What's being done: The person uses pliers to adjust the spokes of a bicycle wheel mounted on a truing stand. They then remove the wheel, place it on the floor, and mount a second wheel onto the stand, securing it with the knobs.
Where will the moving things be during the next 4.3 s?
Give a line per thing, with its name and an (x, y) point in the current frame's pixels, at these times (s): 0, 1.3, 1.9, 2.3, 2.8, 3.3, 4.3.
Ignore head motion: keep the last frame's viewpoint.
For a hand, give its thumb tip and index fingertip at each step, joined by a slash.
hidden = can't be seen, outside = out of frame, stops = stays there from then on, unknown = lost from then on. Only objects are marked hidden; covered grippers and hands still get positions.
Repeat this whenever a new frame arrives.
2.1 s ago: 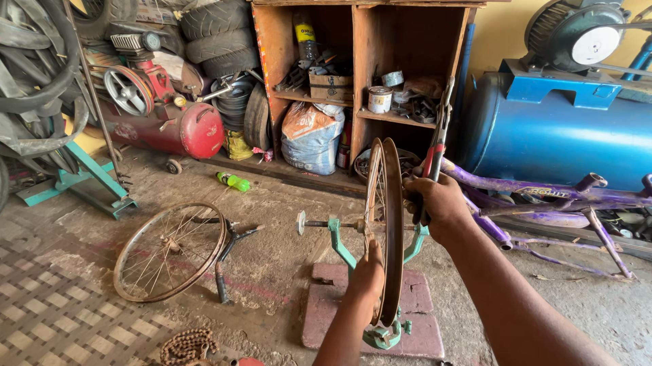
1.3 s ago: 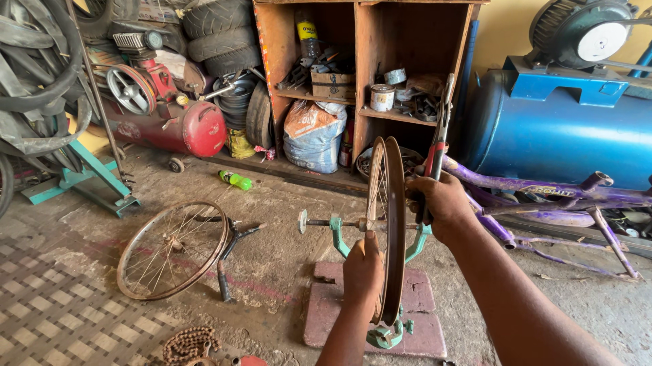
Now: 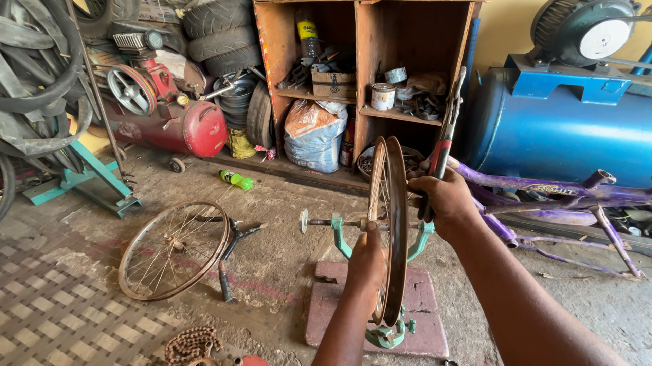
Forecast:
red and black handled pliers: (443, 144) (472, 137) (460, 127) (452, 115) (438, 104) (446, 117) (438, 104)
rusty spoked bicycle wheel: (388, 225) (387, 220) (392, 221) (397, 216) stops
left hand: (370, 223)/(371, 233) (414, 196)/(376, 171) (412, 197)/(376, 148) (413, 195)/(389, 156) (409, 198)/(380, 151) (409, 193)/(383, 145) (406, 194)/(380, 151)
right hand: (413, 180)/(418, 171) (527, 149)/(511, 134) (520, 113)/(490, 97) (500, 75)/(487, 58) (471, 49)/(457, 44) (486, 79)/(471, 64) (466, 57)/(448, 49)

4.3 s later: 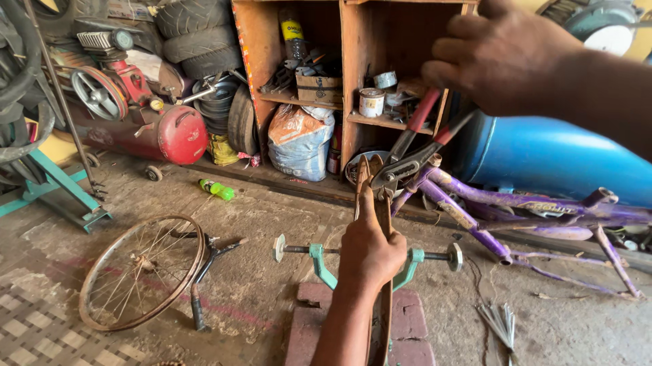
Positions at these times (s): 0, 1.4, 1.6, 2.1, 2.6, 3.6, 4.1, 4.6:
red and black handled pliers: (427, 132) (424, 132) (433, 140) (435, 136) (427, 125) (446, 143) (433, 135) (438, 139)
left hand: (390, 232)/(362, 181) (394, 231)/(359, 170) (390, 233)/(358, 174) (391, 231)/(361, 179) (400, 229)/(364, 179) (398, 230)/(369, 179) (395, 228)/(363, 168) (402, 234)/(361, 187)
right hand: (458, 79)/(438, 69) (449, 80)/(432, 69) (471, 96)/(450, 81) (483, 98)/(459, 78) (461, 72)/(443, 63) (480, 144)/(488, 86) (463, 80)/(458, 71) (482, 101)/(460, 81)

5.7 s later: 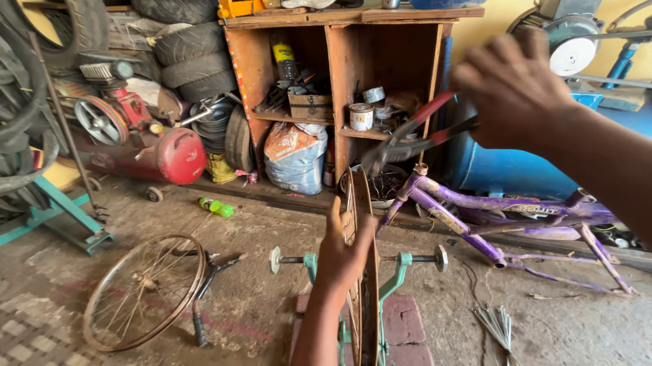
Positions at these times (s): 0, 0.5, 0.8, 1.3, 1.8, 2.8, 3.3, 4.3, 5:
red and black handled pliers: (423, 130) (425, 185) (417, 183) (422, 184) (425, 186) (426, 184) (430, 184) (430, 184) (435, 188)
left hand: (368, 221)/(333, 200) (354, 289)/(352, 301) (350, 287)/(349, 287) (346, 286)/(342, 292) (332, 274)/(343, 280) (350, 286)/(353, 296) (344, 279)/(347, 285) (367, 313)/(355, 299) (392, 253)/(342, 207)
right hand: (467, 125)/(462, 81) (395, 219)/(401, 213) (387, 226)/(393, 209) (391, 229)/(396, 211) (393, 228)/(398, 211) (391, 227)/(398, 211) (392, 227)/(398, 211) (393, 227)/(397, 209) (469, 211)/(458, 183)

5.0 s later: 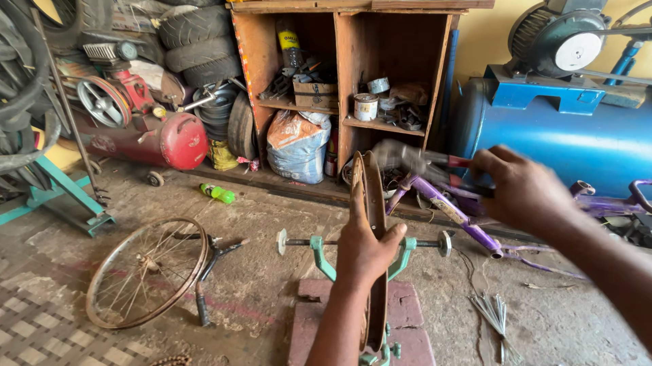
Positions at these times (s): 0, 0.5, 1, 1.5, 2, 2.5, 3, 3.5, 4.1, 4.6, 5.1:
red and black handled pliers: (446, 169) (446, 135) (427, 123) (413, 115) (431, 123) (430, 120) (435, 137) (414, 123) (428, 115) (415, 108) (521, 167)
rusty spoked bicycle wheel: (372, 244) (377, 235) (376, 233) (376, 235) (380, 231) (378, 232) (378, 235) (378, 234) (377, 232) (380, 236) (382, 245)
left hand: (402, 229)/(354, 185) (402, 218)/(366, 165) (399, 214)/(365, 168) (399, 210)/(363, 166) (407, 208)/(369, 174) (395, 208)/(358, 156) (396, 210)/(373, 168) (395, 214)/(361, 162) (394, 209)/(359, 164) (397, 211)/(363, 166) (362, 203)/(353, 201)
right hand: (480, 191)/(469, 164) (489, 127)/(469, 111) (472, 88)/(459, 82) (447, 72)/(442, 62) (472, 101)/(450, 79) (462, 99)/(450, 74) (482, 103)/(471, 96) (445, 80)/(440, 73) (465, 92)/(453, 76) (426, 71)/(424, 60) (498, 207)/(531, 199)

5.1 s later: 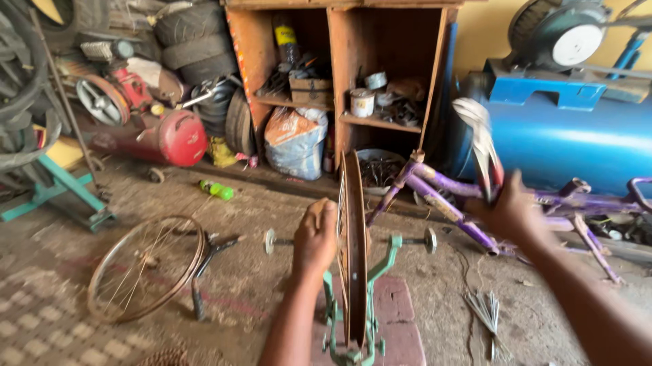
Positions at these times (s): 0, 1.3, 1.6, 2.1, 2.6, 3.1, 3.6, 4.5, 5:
red and black handled pliers: (487, 163) outside stops
left hand: (330, 203)/(326, 200) (351, 354)/(347, 341) (355, 278)/(334, 252) (359, 277)/(339, 237) (356, 275)/(337, 239) (324, 244)/(334, 238) (329, 247)/(334, 213) unknown
right hand: (470, 202)/(503, 193) (385, 269)/(378, 275) (377, 246)/(368, 241) (364, 251)/(360, 242) (363, 249)/(360, 239) (371, 246)/(363, 241) (384, 245)/(358, 254) (372, 251)/(361, 211) (380, 229)/(359, 205)

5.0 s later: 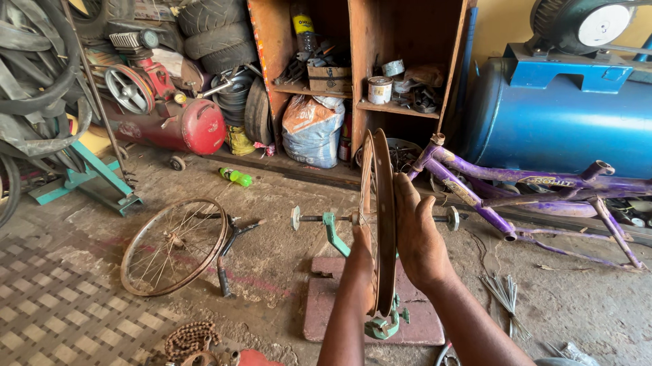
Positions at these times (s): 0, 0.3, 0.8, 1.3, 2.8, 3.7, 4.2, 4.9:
rusty spoked bicycle wheel: (379, 219) (376, 218) (377, 219) (377, 219) (378, 218) (380, 221) (379, 224) (364, 219)
left hand: (356, 226)/(364, 233) (347, 203)/(350, 216) (364, 224)/(355, 237) (354, 220)/(350, 228) (338, 206)/(345, 204) (388, 225)/(381, 210) (381, 311)/(368, 273) (362, 329)/(358, 305)
right hand: (415, 202)/(392, 182) (423, 198)/(394, 179) (431, 197)/(398, 176) (431, 196)/(399, 175) (430, 195)/(400, 175) (438, 194)/(405, 177) (438, 220)/(423, 219) (421, 240)/(409, 243)

